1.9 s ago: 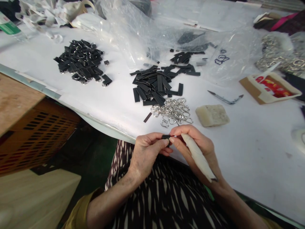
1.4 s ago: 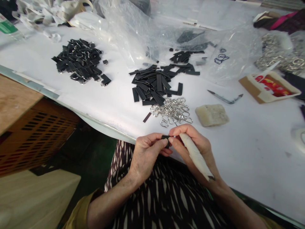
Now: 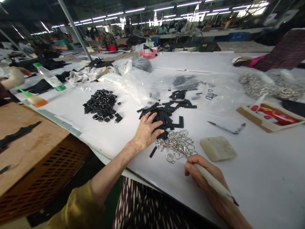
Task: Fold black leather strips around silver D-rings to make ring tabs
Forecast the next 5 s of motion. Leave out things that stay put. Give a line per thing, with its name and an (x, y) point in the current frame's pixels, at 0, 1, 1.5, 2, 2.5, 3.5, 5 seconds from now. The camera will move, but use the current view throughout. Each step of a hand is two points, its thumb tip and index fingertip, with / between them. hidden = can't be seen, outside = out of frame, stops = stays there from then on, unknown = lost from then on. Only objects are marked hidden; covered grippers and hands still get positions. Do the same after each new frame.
awl with white wrapped handle: (213, 181) (215, 181) (210, 181) (179, 184) (179, 180) (201, 185) (199, 215)
black leather strip: hidden hidden hidden hidden (156, 159) (172, 168) (168, 170)
silver D-ring: (170, 158) (170, 158) (170, 158) (170, 157) (172, 159) (177, 166) (172, 177)
pile of black leather strips: (161, 117) (155, 122) (152, 124) stops
left hand: (162, 130)/(163, 124) (149, 139)/(153, 134) (148, 149)/(153, 148) (146, 146)/(148, 149) (160, 159)/(157, 157) (167, 174)/(174, 178) (171, 171)/(170, 172)
right hand: (186, 163)/(188, 173) (188, 164)/(191, 172) (186, 166)/(188, 169) (174, 164)/(169, 166) (177, 162)/(171, 165) (182, 166)/(182, 168) (178, 183)/(177, 191)

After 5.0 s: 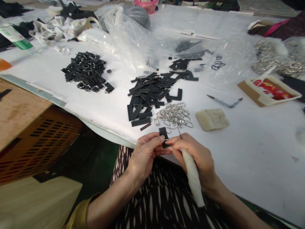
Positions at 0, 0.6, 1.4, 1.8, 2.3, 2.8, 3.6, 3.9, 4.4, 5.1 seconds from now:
awl with white wrapped handle: (191, 170) (195, 158) (196, 156) (194, 153) (193, 153) (192, 153) (192, 152) (192, 153) (197, 152) (288, 146)
black leather strip: (164, 137) (166, 137) (167, 139) (166, 139) (165, 138) (164, 138) (164, 138) (164, 138) (164, 141) (166, 142)
left hand: (167, 137)/(165, 139) (172, 143)/(173, 141) (171, 142)/(171, 144) (170, 141)/(175, 141) (168, 140)/(171, 141) (167, 140)/(168, 142) (168, 140)/(169, 141) (168, 140)/(169, 140) (167, 140)/(166, 142) (171, 140)/(168, 144)
right hand: (173, 148)/(172, 154) (172, 142)/(175, 140) (173, 141)/(176, 141) (171, 142)/(175, 141) (170, 141)/(174, 142) (170, 140)/(174, 141) (170, 140)/(174, 141) (170, 140)/(174, 141) (172, 140)/(178, 141) (246, 122)/(231, 126)

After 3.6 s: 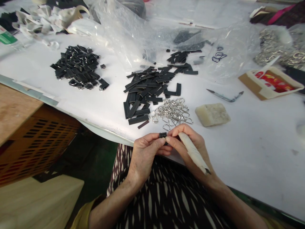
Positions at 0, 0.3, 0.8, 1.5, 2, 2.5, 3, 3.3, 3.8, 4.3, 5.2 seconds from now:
awl with white wrapped handle: (192, 151) (192, 151) (197, 151) (296, 142) (298, 127) (280, 123) (266, 121) (280, 124) (256, 141) (228, 140) (216, 139)
silver D-ring: hidden hidden (165, 143) (168, 144) (170, 141) (171, 142) (171, 142) (171, 142) (169, 143) stops
right hand: (168, 138)/(173, 139) (168, 138)/(174, 139) (171, 138)/(177, 139) (250, 117)/(233, 122) (248, 107)/(249, 115) (235, 110)/(236, 122) (227, 112)/(230, 123) (234, 111)/(236, 122) (207, 127)/(210, 138) (188, 131)/(192, 141) (180, 133)/(184, 142)

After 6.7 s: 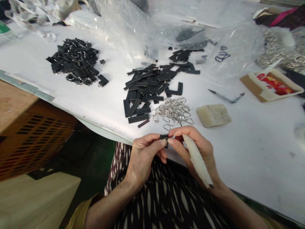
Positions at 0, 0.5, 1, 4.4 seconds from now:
awl with white wrapped handle: (196, 158) (195, 159) (197, 155) (168, 144)
right hand: (172, 140)/(173, 138) (172, 141)/(174, 141) (173, 140)/(176, 139) (169, 136)/(163, 133)

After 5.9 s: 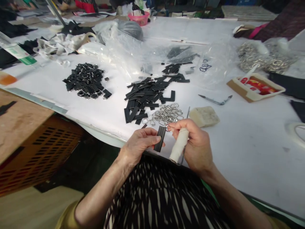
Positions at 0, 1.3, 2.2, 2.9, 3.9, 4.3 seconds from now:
awl with white wrapped handle: (180, 143) (176, 141) (177, 150) (169, 159) (172, 151) (173, 148)
silver D-ring: (168, 128) (163, 128) (159, 132) (156, 137) hidden hidden
left hand: (164, 138)/(160, 139) (161, 143)/(162, 134) (161, 142)/(160, 128) (159, 139)/(161, 133) (162, 140)/(163, 138) (162, 140)/(164, 138)
right hand: (173, 132)/(173, 132) (168, 131)/(169, 129) (168, 137)/(168, 135) (167, 150)/(163, 156) (165, 140)/(166, 140) (164, 139)/(167, 138)

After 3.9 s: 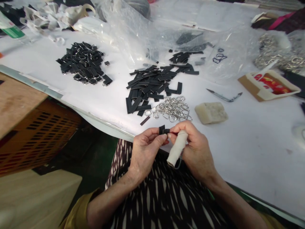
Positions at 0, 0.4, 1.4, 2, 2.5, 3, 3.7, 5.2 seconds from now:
awl with white wrapped handle: (178, 147) (180, 145) (181, 142) (228, 144) (304, 144) (284, 126) (256, 120) (219, 132)
black leather strip: (163, 130) (164, 132) (165, 133) (163, 134) (166, 133) (175, 132) (176, 132) (169, 133)
silver D-ring: hidden hidden hidden (166, 138) (169, 137) (178, 135) (178, 135) (172, 137)
left hand: (168, 135)/(168, 133) (168, 135)/(170, 133) (170, 135)/(172, 136) (168, 134)/(168, 137) (172, 134)/(171, 135) (181, 133)/(177, 133) (182, 132)/(178, 132) (174, 133)/(170, 134)
right hand: (170, 135)/(173, 135) (170, 134)/(174, 133) (169, 134)/(176, 132) (194, 132)/(196, 133) (249, 122)/(244, 125) (242, 112)/(243, 123) (229, 111)/(228, 118) (190, 126)/(192, 134)

